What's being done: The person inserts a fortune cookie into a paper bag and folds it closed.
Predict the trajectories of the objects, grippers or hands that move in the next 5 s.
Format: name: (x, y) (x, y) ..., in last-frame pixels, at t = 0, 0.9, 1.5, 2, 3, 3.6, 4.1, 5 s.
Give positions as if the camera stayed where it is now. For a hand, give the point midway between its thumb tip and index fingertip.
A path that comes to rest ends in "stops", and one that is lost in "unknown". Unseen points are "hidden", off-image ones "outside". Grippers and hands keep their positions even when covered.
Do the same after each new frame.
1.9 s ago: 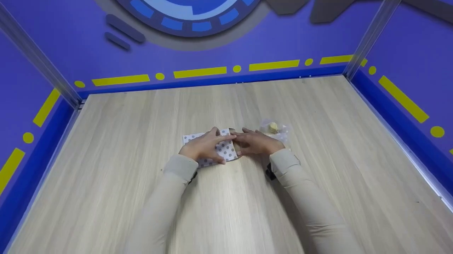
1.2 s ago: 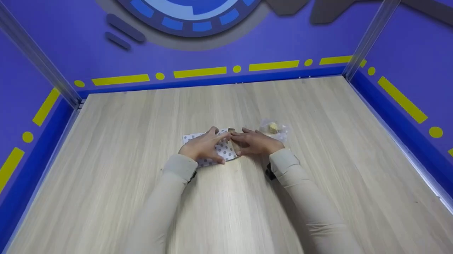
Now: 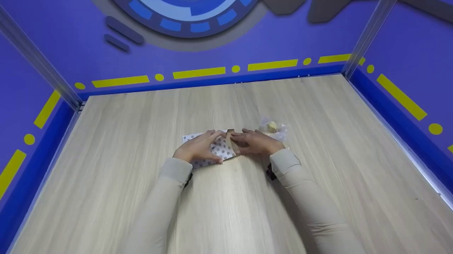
fortune cookie in clear wrapper: (272, 127) (272, 127) (272, 127) (272, 127) (272, 127) (272, 127) (273, 124) (277, 118)
right hand: (236, 147) (237, 147) (243, 137) (258, 127) (284, 125) (284, 130) (285, 131) (289, 118)

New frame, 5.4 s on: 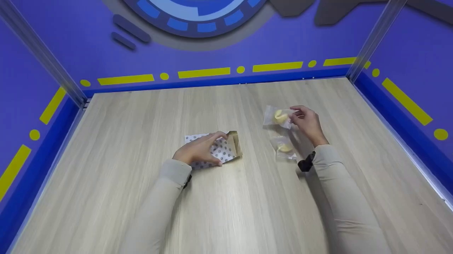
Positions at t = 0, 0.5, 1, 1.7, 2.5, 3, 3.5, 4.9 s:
fortune cookie in clear wrapper: (280, 117) (269, 118) (259, 125) (249, 135) (239, 142) (234, 144) (233, 144) (229, 144)
right hand: (292, 115) (283, 113) (273, 120) (262, 129) (252, 137) (245, 139) (242, 140) (240, 144)

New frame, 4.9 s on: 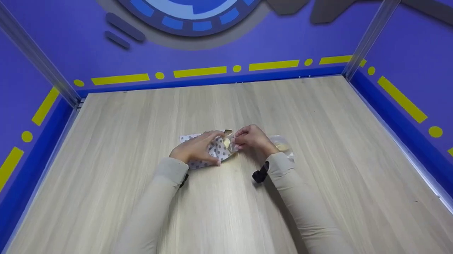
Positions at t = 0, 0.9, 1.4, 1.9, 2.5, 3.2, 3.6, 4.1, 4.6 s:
right hand: (236, 143) (232, 146) (230, 146) (228, 146) (230, 140) (230, 132) (228, 133) (232, 133) (238, 133)

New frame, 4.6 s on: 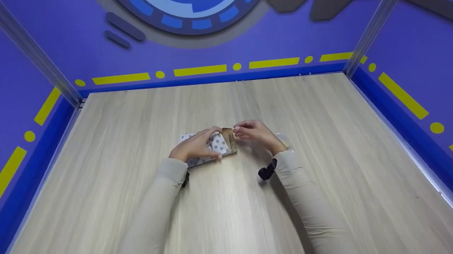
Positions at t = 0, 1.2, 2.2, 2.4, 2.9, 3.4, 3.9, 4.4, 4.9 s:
fortune cookie in clear wrapper: (284, 143) (284, 143) (283, 145) (283, 146) (283, 150) (283, 149) (283, 148) (280, 145) (275, 141)
right hand: (238, 131) (268, 130) (280, 137) (280, 138) (280, 142) (280, 143) (281, 140) (278, 136) (276, 130)

